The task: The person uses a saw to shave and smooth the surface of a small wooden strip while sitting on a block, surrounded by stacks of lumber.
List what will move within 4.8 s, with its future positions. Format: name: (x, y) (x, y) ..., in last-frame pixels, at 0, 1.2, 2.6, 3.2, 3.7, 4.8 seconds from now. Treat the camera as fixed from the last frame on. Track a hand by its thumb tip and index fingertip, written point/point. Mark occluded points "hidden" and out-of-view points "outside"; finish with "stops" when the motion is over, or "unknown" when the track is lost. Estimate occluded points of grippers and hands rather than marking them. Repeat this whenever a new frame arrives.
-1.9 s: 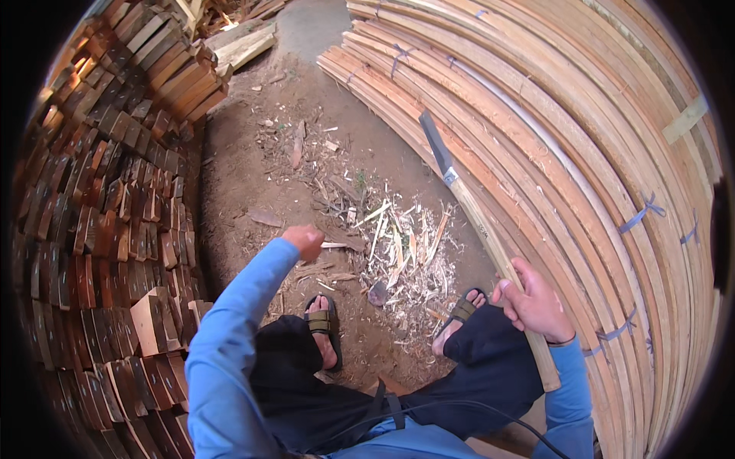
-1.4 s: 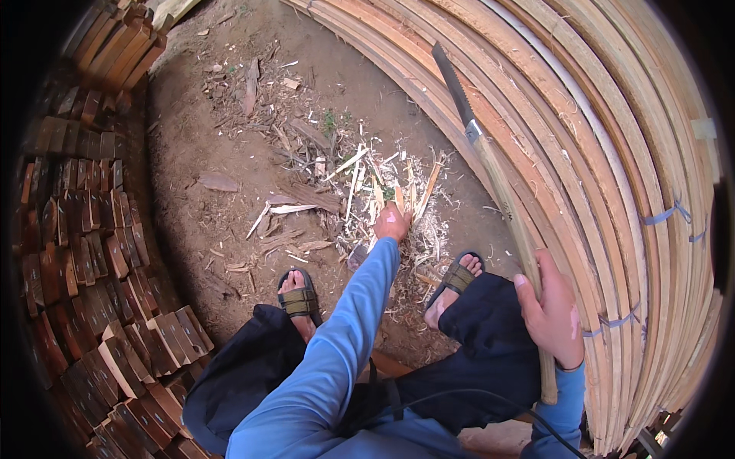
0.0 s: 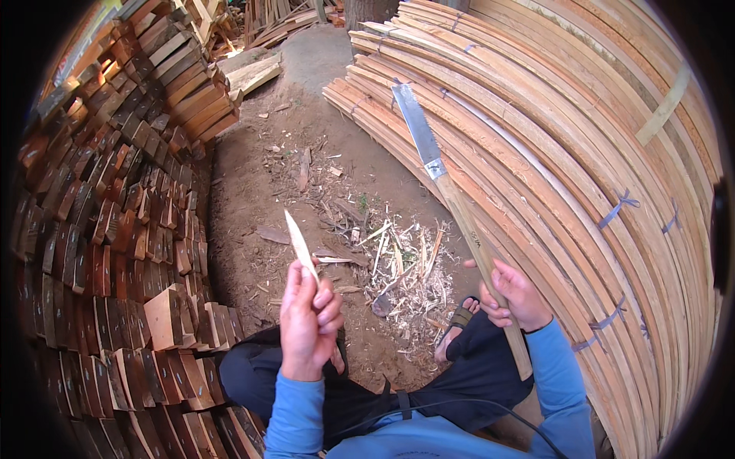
hand saw with long wooden handle: (449, 195) (455, 294) (449, 302) (440, 298) (460, 269) (455, 296)
small pointed wooden strip: (302, 250) (384, 289) (382, 295) (382, 299) (393, 291) (388, 296)
left hand: (307, 270)/(316, 265) (378, 298)/(381, 313) (375, 301)/(380, 314) (377, 301)/(384, 314) stops
right hand: (493, 272)/(470, 267) (502, 326)/(523, 322) (494, 332)/(518, 335) (490, 329)/(515, 334) (499, 309)/(521, 322) (496, 332)/(518, 336)

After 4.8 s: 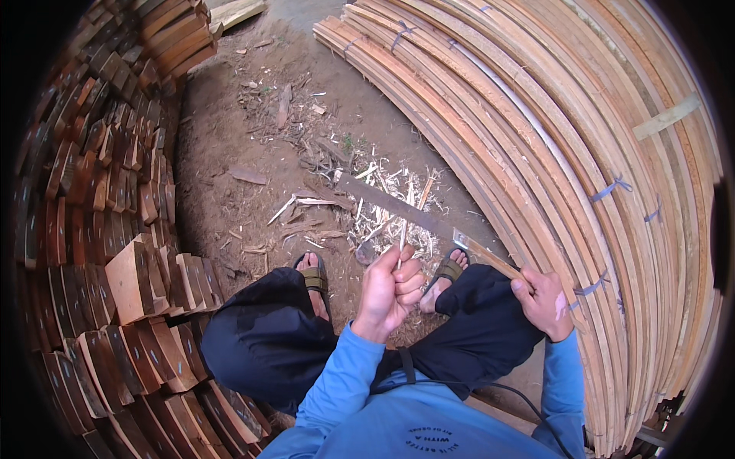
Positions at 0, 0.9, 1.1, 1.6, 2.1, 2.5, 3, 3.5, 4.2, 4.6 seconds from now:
hand saw with long wooden handle: (466, 242) (465, 243) (469, 245) (475, 245) (478, 255) (473, 261) (478, 241) (469, 251) (476, 235) (472, 249)
small pointed wooden strip: (403, 236) (419, 246) (421, 250) (417, 243) (425, 252) (421, 254) (430, 248) (424, 252) (427, 247) (421, 250)
left hand: (395, 241)/(402, 258) (411, 249)/(413, 269) (414, 251)/(415, 271) (410, 249)/(413, 267) (415, 255)/(420, 274) stops
right hand: (510, 282)/(527, 288) (475, 269)/(485, 254) (476, 269)/(482, 246) (467, 260)/(483, 254) (470, 264)/(491, 268) (468, 264)/(488, 271) (467, 254)/(487, 264) (461, 258)/(482, 268) (460, 259)/(481, 267) (465, 255)/(483, 266)

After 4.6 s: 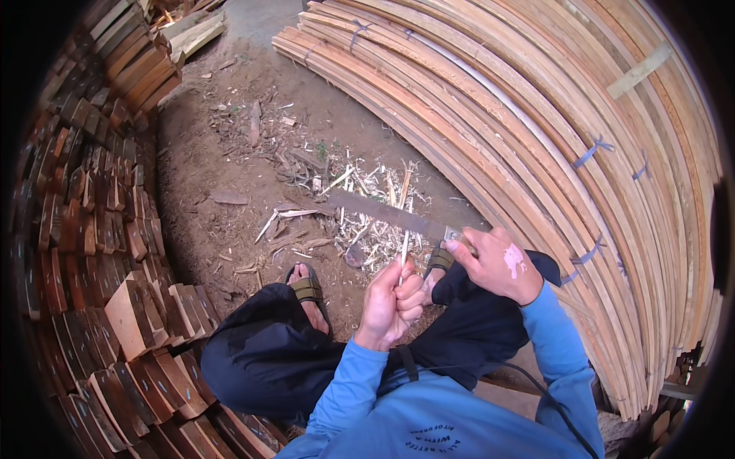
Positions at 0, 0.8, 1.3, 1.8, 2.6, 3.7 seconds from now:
hand saw with long wooden handle: (456, 238) (454, 240) (458, 229) (453, 248) stops
right hand: (449, 245)/(471, 253) (448, 246)/(470, 256) (447, 246)/(467, 255) (451, 250)/(470, 262) (451, 256)/(468, 264) (443, 261)/(469, 260)

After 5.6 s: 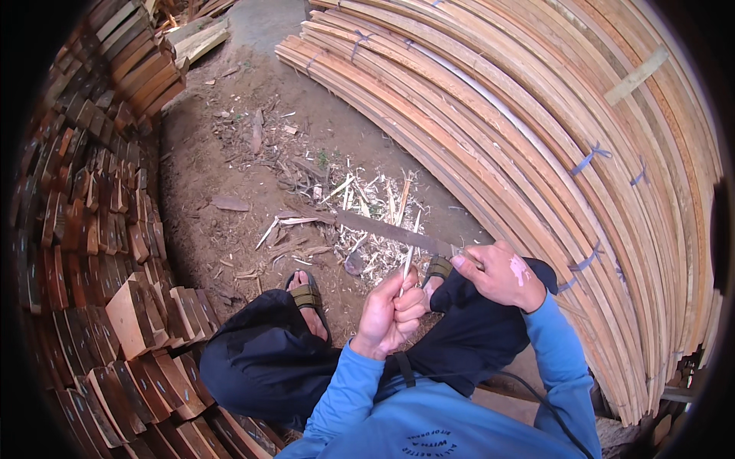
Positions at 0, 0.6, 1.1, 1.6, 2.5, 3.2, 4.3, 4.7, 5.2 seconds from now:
hand saw with long wooden handle: (458, 254) (455, 254) (459, 243) (457, 247) (459, 259) (458, 253) (451, 253) (447, 259) (443, 265)
right hand: (453, 259)/(474, 268) (450, 261)/(471, 272) (450, 255)/(473, 271) (454, 249)/(470, 266) (447, 273)/(475, 267) (448, 265)/(471, 258) (440, 267)/(467, 270) (436, 270)/(465, 273) (430, 274)/(457, 276)

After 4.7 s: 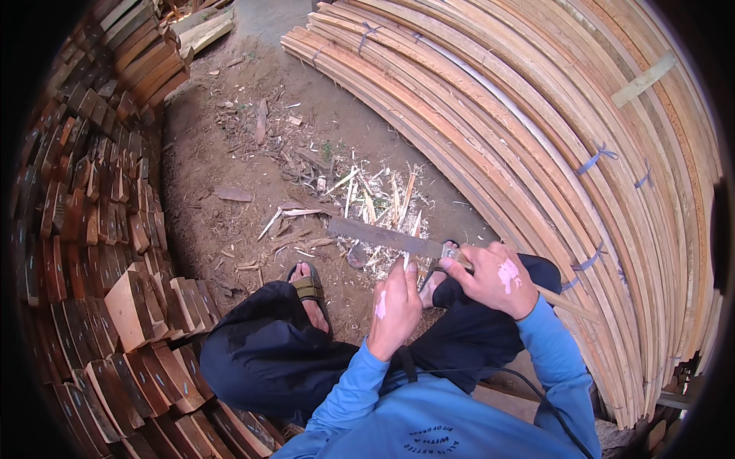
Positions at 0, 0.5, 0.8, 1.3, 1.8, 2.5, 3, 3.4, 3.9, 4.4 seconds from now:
hand saw with long wooden handle: (455, 254) (450, 260) (441, 256) (443, 246) (458, 256) (477, 219) (479, 218) (468, 214) (460, 232) (445, 250)
small pointed wooden strip: (408, 254) (411, 245) (403, 241) (405, 231) (399, 252) (375, 235) (379, 232) (385, 237) (401, 242) (398, 250)
left hand: (411, 265)/(409, 261) (412, 264)/(410, 269) (403, 258)/(402, 266) (405, 251)/(403, 262) (403, 261)/(409, 273) (376, 251)/(392, 272) (379, 247)/(393, 267) (386, 249)/(399, 266) (403, 259)/(405, 266) (404, 261)/(405, 269)
right hand: (444, 265)/(472, 269) (437, 269)/(464, 272) (427, 263)/(454, 266) (430, 256)/(457, 254) (447, 266)/(476, 271) (469, 240)/(492, 224) (486, 249)/(492, 211) (488, 253)/(490, 222) (482, 254)/(502, 256) (472, 261)/(492, 265)

